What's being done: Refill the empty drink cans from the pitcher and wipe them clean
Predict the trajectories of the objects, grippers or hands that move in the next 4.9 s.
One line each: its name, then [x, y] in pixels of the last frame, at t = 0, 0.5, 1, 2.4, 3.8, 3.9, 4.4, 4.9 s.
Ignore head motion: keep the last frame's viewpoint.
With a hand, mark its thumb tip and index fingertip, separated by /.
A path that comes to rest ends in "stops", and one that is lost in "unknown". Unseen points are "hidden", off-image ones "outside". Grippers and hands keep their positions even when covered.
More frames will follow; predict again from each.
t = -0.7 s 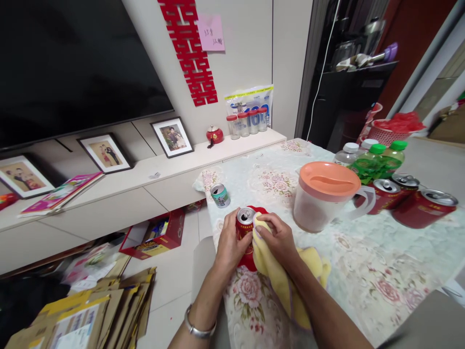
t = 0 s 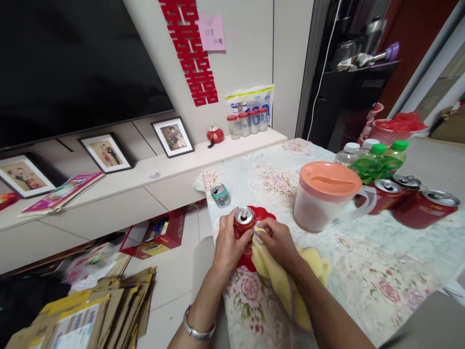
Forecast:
right hand: [259, 231]/[259, 232] [259, 234]/[257, 235] [257, 231]/[256, 230] [258, 234]/[255, 236] [263, 224]/[255, 217] [262, 223]/[254, 215] [261, 230]/[256, 234] [262, 223]/[254, 217]

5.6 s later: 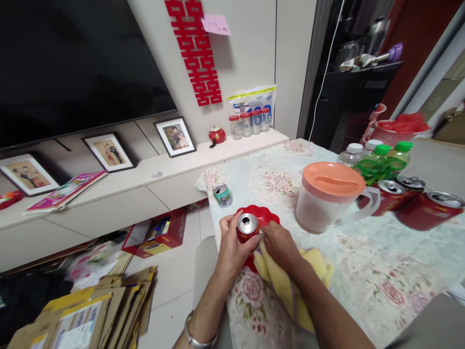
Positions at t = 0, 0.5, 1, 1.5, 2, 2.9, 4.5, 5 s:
red drink can: [248, 230] [246, 227] [247, 228] [248, 229] [249, 230] [250, 230] [264, 225] [254, 215]
left hand: [256, 234]/[242, 210] [255, 234]/[244, 214] [256, 234]/[243, 211] [255, 236]/[246, 214] [257, 236]/[243, 210] [263, 235]/[246, 213] [279, 224]/[250, 208] [271, 214]/[243, 201]
right hand: [262, 231]/[259, 236] [264, 223]/[255, 216] [263, 231]/[258, 236] [265, 222]/[256, 216] [264, 230]/[261, 236] [263, 230]/[260, 237] unknown

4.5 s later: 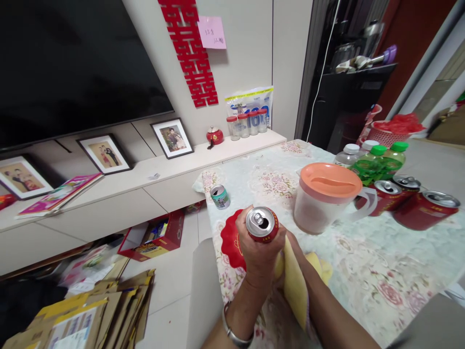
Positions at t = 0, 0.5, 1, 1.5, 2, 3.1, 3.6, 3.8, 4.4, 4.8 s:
red drink can: [262, 228] [252, 217] [244, 218] [254, 224] [256, 224] [258, 234] [254, 237] [252, 232] [244, 226] [238, 229]
yellow cloth: hidden hidden [288, 276] [290, 279] hidden [290, 286] [291, 285] [291, 284] [290, 282] [288, 279]
left hand: [276, 226]/[247, 210] [268, 216]/[240, 203] [260, 216]/[235, 204] [268, 225]/[248, 211] [271, 227]/[248, 209] [272, 234]/[250, 218] [273, 237]/[245, 219] [270, 232]/[239, 215] [257, 223]/[230, 215] [252, 224]/[225, 215]

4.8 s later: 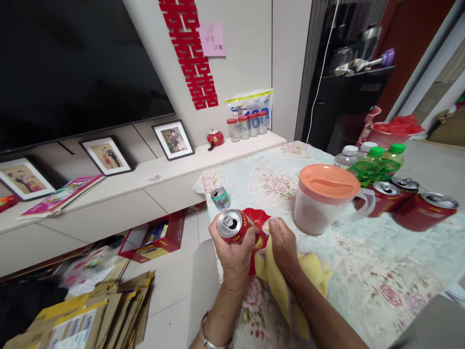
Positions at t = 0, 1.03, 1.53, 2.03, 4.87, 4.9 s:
red drink can: [238, 230] [302, 268] [412, 259] [412, 226] [391, 216] [391, 216]
yellow cloth: [288, 279] [336, 274] [282, 266] [280, 265] [289, 276] [289, 276]
small teal can: [221, 198] [221, 198] [221, 198] [221, 198] [225, 202] [228, 204]
left hand: [252, 225]/[225, 215] [301, 266]/[268, 236] [313, 288]/[306, 264] [306, 289]/[313, 276] [233, 205]/[220, 193] [236, 208]/[222, 196]
right hand: [269, 220]/[264, 230] [284, 286]/[302, 237] [382, 264]/[419, 241] [387, 229]/[406, 223] [332, 274]/[329, 251] [321, 278]/[317, 252]

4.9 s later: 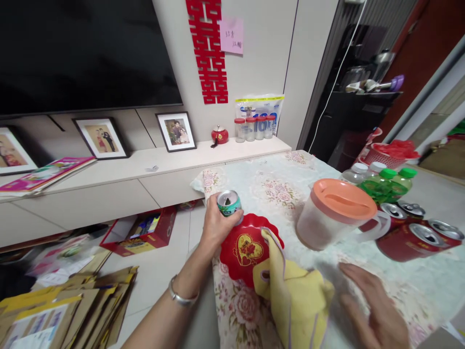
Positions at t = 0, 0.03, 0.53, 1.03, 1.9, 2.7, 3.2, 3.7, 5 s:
yellow cloth: [292, 293] [292, 293] [277, 313] [284, 318] stops
small teal can: [230, 206] [233, 208] [244, 230] [253, 231] [255, 230] [256, 230] stops
plastic pitcher with orange lid: [334, 214] [334, 214] [334, 214] [334, 214] [319, 231] [303, 232] [299, 228] [299, 226] [296, 224]
left hand: [238, 210]/[225, 196] [241, 213]/[227, 199] [254, 234]/[236, 217] [258, 241]/[246, 219] [261, 241]/[250, 223] [262, 242]/[251, 222] [262, 242]/[254, 224] stops
right hand: [338, 296]/[336, 270] [327, 299]/[325, 270] [291, 340]/[276, 330] unknown

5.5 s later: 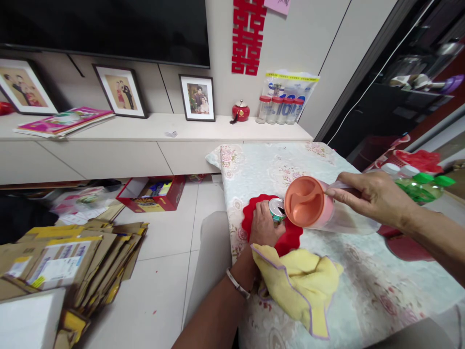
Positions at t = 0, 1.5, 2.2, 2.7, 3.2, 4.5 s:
right hand: [328, 194]/[347, 198] [323, 192]/[346, 194] stops

